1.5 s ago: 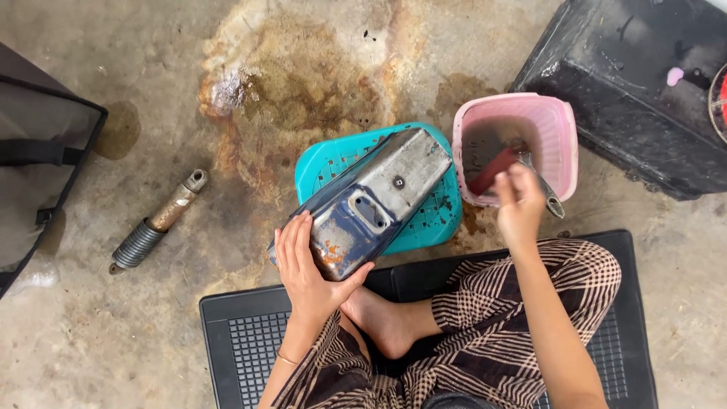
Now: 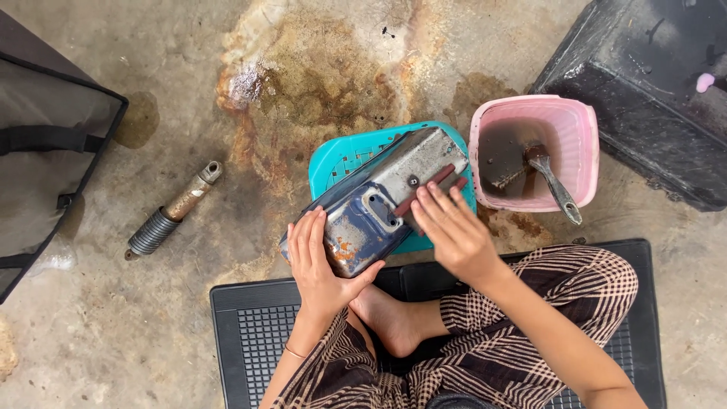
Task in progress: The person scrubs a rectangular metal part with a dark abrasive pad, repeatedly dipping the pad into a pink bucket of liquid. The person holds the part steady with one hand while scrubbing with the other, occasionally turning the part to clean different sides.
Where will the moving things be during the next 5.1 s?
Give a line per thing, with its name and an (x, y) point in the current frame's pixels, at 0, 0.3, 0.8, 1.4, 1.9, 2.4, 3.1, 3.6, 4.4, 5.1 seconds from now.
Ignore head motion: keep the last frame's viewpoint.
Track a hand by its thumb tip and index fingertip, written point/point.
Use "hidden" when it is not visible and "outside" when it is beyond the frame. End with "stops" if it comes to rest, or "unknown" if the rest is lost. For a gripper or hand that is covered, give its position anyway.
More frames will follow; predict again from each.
dark red abrasive pad: (427, 190) (430, 183) (444, 178) (450, 187) (474, 150) (443, 193) (450, 188) (433, 211) (468, 172) (438, 201)
right hand: (436, 207)/(415, 197) (443, 208)/(422, 195) (449, 203)/(428, 189) (445, 208)/(423, 194) (475, 177)/(460, 156) (448, 208)/(429, 199) (449, 209)/(425, 196) (439, 230)/(407, 222) (466, 191)/(445, 174) (437, 223)/(412, 209)

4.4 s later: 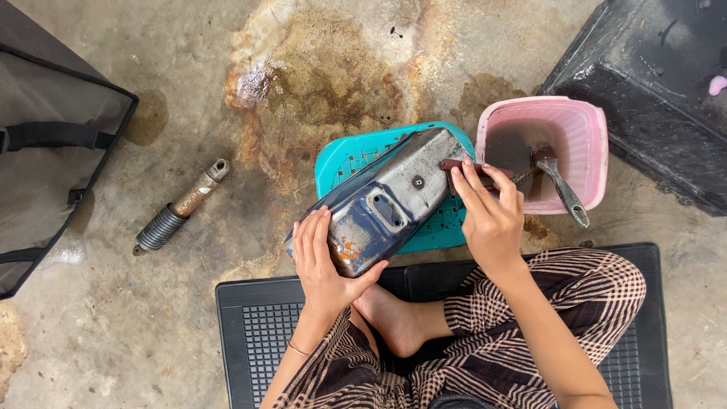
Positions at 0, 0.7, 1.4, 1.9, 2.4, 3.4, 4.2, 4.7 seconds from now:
dark red abrasive pad: (475, 169) (444, 199) (440, 203) (474, 170) (443, 198) (448, 193) (473, 171) (427, 212)
right hand: (473, 189)/(451, 171) (443, 221)/(418, 206) (443, 221)/(414, 208) (474, 188)/(451, 170) (442, 219)/(419, 204) (448, 212)/(424, 200) (464, 189)/(446, 172) (427, 230)/(407, 218)

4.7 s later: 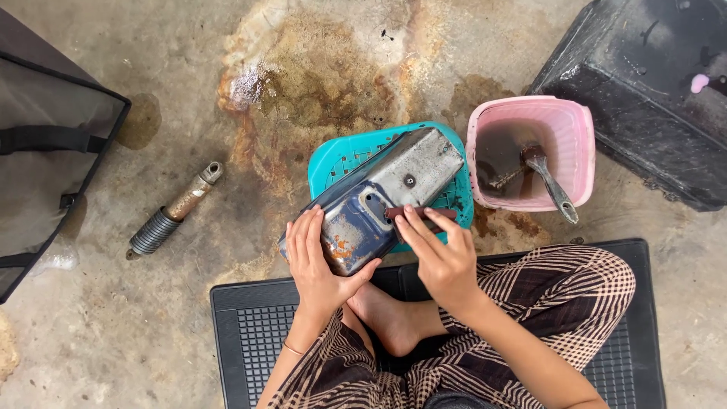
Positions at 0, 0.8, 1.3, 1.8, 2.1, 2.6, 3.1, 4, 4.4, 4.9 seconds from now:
dark red abrasive pad: (419, 212) (433, 191) (424, 202) (445, 178) (443, 181) (450, 160) (429, 169) (412, 168) (438, 133) (394, 176)
right hand: (420, 230)/(399, 218) (435, 212)/(410, 203) (428, 219)/(402, 211) (440, 199)/(421, 186) (441, 201)/(422, 190) (444, 178)/(430, 162) (434, 181)/(413, 164) (417, 183)/(391, 165) (428, 161)/(408, 143) (406, 192)/(377, 177)

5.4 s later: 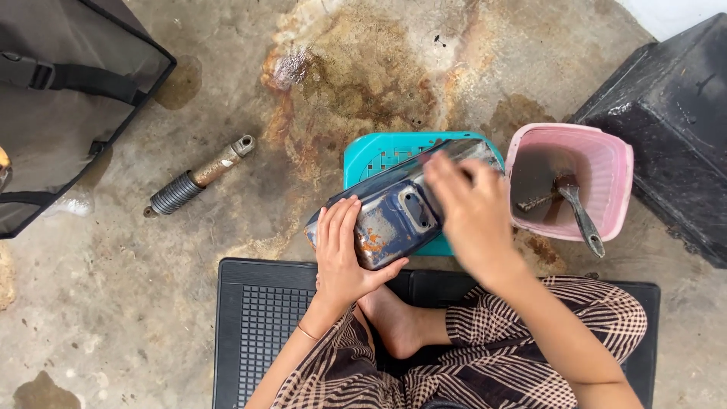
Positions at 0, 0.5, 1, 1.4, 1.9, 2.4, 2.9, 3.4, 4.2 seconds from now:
dark red abrasive pad: (454, 167) (468, 150) (459, 161) (469, 159) (473, 164) (484, 158) (496, 149) (440, 180) (469, 169)
right hand: (460, 193)/(431, 167) (459, 174)/(441, 156) (459, 178)/(438, 162) (466, 180)/(444, 162) (474, 177)/(454, 158) (477, 177)/(457, 157) (477, 173)/(458, 156) (449, 192)/(425, 172) (469, 181)/(449, 162)

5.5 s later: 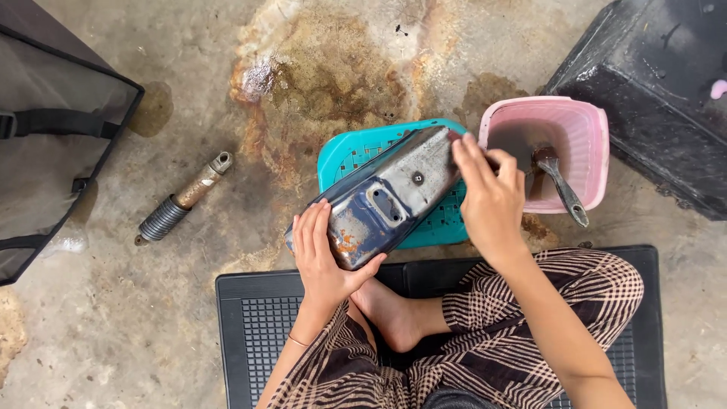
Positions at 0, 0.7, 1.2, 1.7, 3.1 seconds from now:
dark red abrasive pad: (479, 151) (450, 175) (477, 148) (467, 176) (424, 212)
right hand: (469, 176)/(449, 153) (454, 186)/(434, 166) (468, 173)/(450, 152) (462, 191)/(440, 171) (428, 218)/(417, 203)

